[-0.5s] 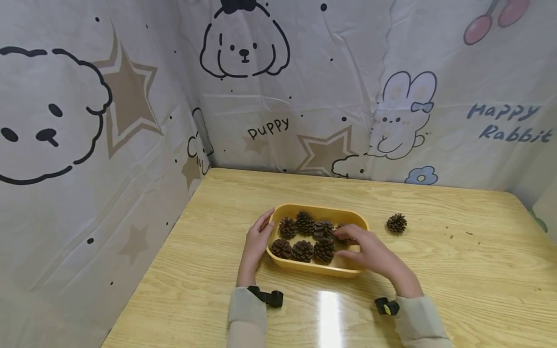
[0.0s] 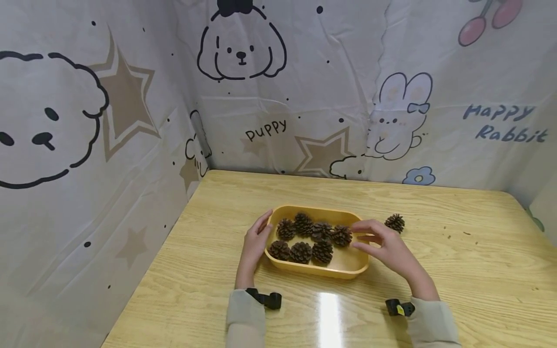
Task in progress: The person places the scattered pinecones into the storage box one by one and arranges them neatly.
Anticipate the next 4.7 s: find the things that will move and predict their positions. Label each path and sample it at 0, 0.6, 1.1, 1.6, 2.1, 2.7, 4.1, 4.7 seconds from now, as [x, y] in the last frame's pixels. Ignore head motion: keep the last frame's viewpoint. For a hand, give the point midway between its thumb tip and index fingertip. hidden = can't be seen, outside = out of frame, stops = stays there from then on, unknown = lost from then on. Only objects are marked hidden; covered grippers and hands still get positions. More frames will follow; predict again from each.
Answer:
brown pinecone: [395, 223] [395, 223] [395, 223] [394, 224] [395, 224] [390, 221] [353, 241] hidden
right hand: [350, 235] [377, 223] [395, 215] [392, 216] [391, 218] [385, 217] [349, 241] unknown

